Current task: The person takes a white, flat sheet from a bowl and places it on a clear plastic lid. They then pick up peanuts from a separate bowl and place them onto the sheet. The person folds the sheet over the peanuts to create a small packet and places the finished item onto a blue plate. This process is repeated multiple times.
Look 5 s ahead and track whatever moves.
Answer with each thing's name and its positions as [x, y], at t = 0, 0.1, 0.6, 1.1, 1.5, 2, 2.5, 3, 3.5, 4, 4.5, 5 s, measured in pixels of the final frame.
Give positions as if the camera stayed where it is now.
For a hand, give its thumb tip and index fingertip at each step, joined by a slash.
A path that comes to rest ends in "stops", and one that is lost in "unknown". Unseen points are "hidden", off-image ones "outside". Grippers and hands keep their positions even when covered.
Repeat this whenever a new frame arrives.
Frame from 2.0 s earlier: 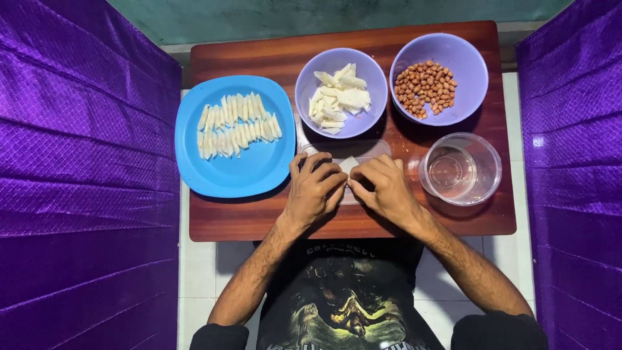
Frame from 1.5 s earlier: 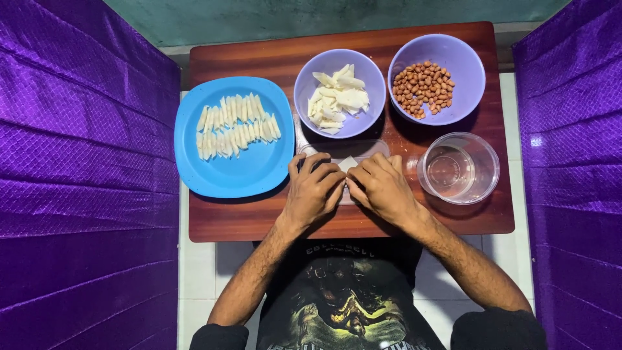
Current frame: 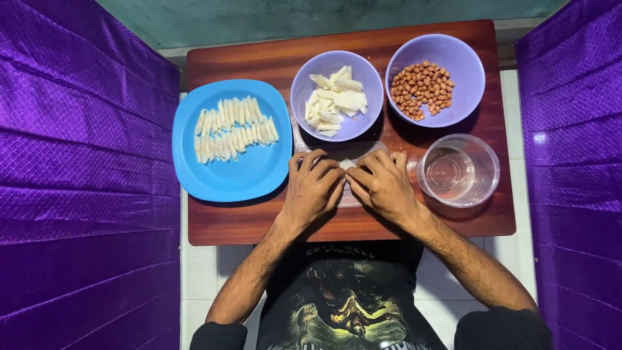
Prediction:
white sheet rolled into a packet: [346, 167] [346, 167] [346, 167] [346, 166] [349, 165] [351, 164] [351, 165] [349, 176] [347, 189] [349, 195] [363, 206] [364, 215]
left hand: [343, 178]/[343, 174] [343, 176]/[342, 174] [343, 177]/[342, 173] [341, 175]/[342, 172] [337, 179]/[343, 167] [337, 178]/[345, 162] [342, 174]/[346, 163] [348, 192]/[351, 183] [344, 189]/[349, 185] [349, 193]/[350, 192] [365, 206]/[367, 201] [365, 215]/[367, 211]
right hand: [348, 175]/[351, 174] [349, 175]/[351, 174] [350, 174]/[350, 172] [349, 173]/[352, 170] [350, 170]/[354, 168] [350, 168]/[354, 167] [351, 166]/[356, 166] [357, 180]/[360, 181] [357, 203]/[364, 185] [412, 202]/[445, 182] [376, 245]/[392, 233] [366, 242]/[377, 228]

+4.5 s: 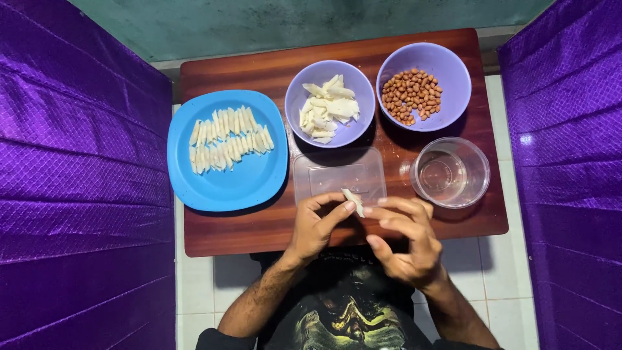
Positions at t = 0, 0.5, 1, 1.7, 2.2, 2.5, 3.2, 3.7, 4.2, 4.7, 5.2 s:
white sheet rolled into a packet: [354, 202] [354, 210] [354, 210] [354, 208] [341, 207] [334, 206] [352, 211] stops
left hand: [356, 202]/[358, 197] [355, 210]/[357, 207] [359, 211]/[360, 209] [356, 207]/[358, 204] [347, 204]/[347, 208] [337, 205]/[338, 208] [351, 214]/[358, 205] [349, 209]/[355, 202] [351, 206]/[354, 198] [352, 206]/[354, 195] [355, 211]/[355, 199]
right hand: [366, 237]/[380, 225] [357, 235]/[366, 221] [356, 234]/[364, 222] [356, 235]/[370, 195] [349, 240]/[358, 206] [348, 240]/[356, 206] [351, 242]/[363, 203] [344, 238]/[354, 213] [349, 244]/[360, 218] [365, 237]/[377, 214] [356, 214]/[365, 209]

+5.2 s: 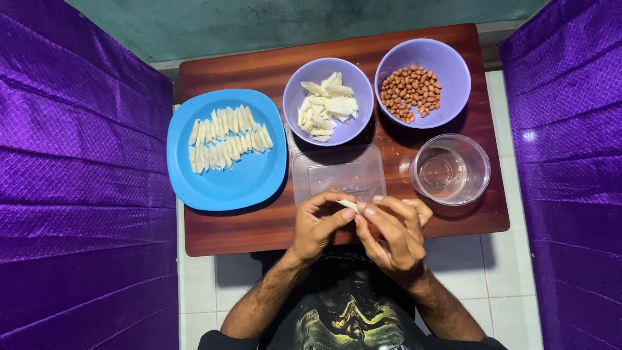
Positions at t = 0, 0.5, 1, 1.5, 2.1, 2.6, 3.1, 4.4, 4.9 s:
white sheet rolled into a packet: [352, 206] [351, 206] [351, 205] [351, 206] [350, 207] [350, 208] [345, 203] [310, 217] [258, 218]
left hand: [354, 211]/[354, 199] [353, 211]/[352, 201] [353, 209]/[352, 199] [350, 208]/[351, 197] [350, 210]/[348, 199] [350, 209]/[347, 199] [348, 208]/[345, 197] [313, 222]/[310, 208] [259, 222]/[246, 204]
right hand: [356, 214]/[365, 209] [353, 216]/[363, 213] [353, 219]/[366, 208] [354, 225]/[367, 217] [352, 212]/[364, 212] [350, 215]/[370, 215] [346, 213]/[356, 214] [312, 216]/[311, 196] [262, 223]/[255, 199]

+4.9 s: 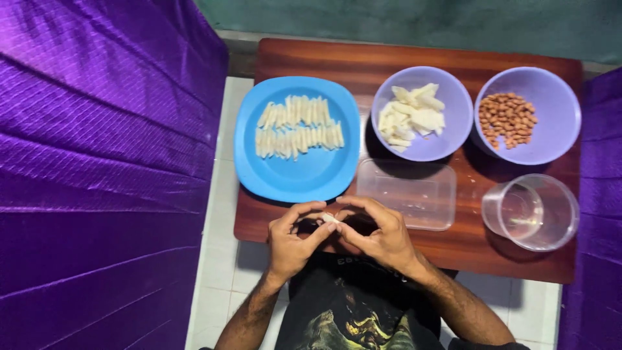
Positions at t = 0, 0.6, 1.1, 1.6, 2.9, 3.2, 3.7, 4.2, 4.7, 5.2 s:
white sheet rolled into a packet: [328, 219] [321, 173] [335, 150] [346, 132] [367, 125] stops
bunch of white sheets: [410, 116] [410, 116] [410, 116] [410, 116] [421, 112] [409, 127] [420, 124] stops
left hand: [334, 225]/[325, 204] [324, 178]/[313, 162] [331, 138]/[327, 124] [337, 131]/[344, 123] [409, 128]/[425, 91] [395, 121]/[399, 116] [399, 122]/[405, 115] [421, 109]/[413, 112] [410, 113]/[412, 104] [415, 115]/[420, 108]
right hand: [338, 226]/[338, 201] [327, 182]/[332, 159] [354, 167]/[355, 153] [368, 182]/[368, 171] [431, 130]/[430, 107] [418, 138]/[420, 114] [431, 130]/[432, 123] [439, 118]/[435, 109] [443, 115]/[441, 100] [442, 111]/[439, 93]

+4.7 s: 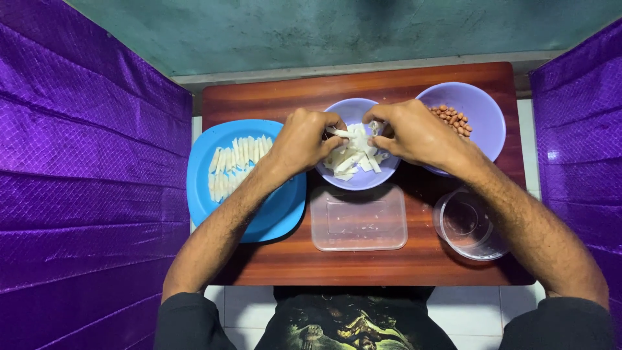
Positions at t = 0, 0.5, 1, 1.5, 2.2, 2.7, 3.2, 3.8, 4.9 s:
left hand: [341, 141]/[341, 133] [344, 144]/[347, 137] [361, 137]/[364, 130] [351, 133]/[351, 132] [330, 128]/[327, 128] [342, 136]/[337, 133] [348, 145]/[351, 114] [320, 129]/[320, 105] [345, 144]/[344, 144]
right hand: [370, 140]/[366, 126] [367, 138]/[364, 120] [367, 148]/[352, 114] [363, 139]/[350, 114] [373, 145]/[363, 130] [371, 142]/[364, 127] [362, 149]/[352, 124] [355, 130]/[349, 121] [359, 138]/[350, 134]

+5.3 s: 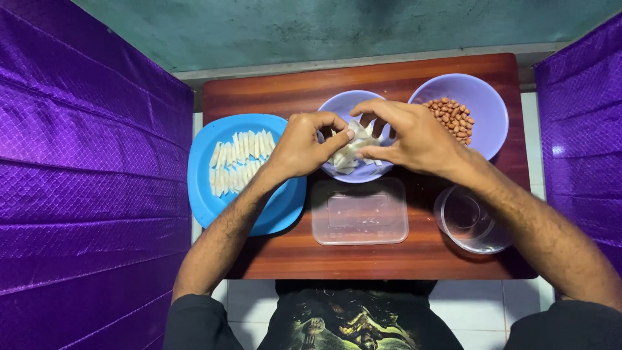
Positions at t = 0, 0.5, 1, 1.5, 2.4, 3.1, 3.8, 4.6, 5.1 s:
thin white square sheet: [358, 135] [360, 143] [366, 147] [369, 156] [370, 204] [374, 229] [371, 240] [371, 236] [372, 229]
left hand: [348, 135]/[350, 136] [353, 139]/[355, 140] [354, 151]/[355, 152] [362, 161]/[361, 163] [365, 194]/[365, 201] [361, 233]/[366, 226] [366, 244]/[365, 240] [362, 235]/[364, 231] [362, 230]/[367, 229]
right hand: [358, 149]/[349, 110] [357, 149]/[355, 132] [378, 146]/[373, 132] [377, 162]/[372, 135] [372, 194]/[365, 180] [384, 234]/[378, 229] [374, 234]/[379, 214] [376, 231]/[373, 228] [380, 229]/[378, 226]

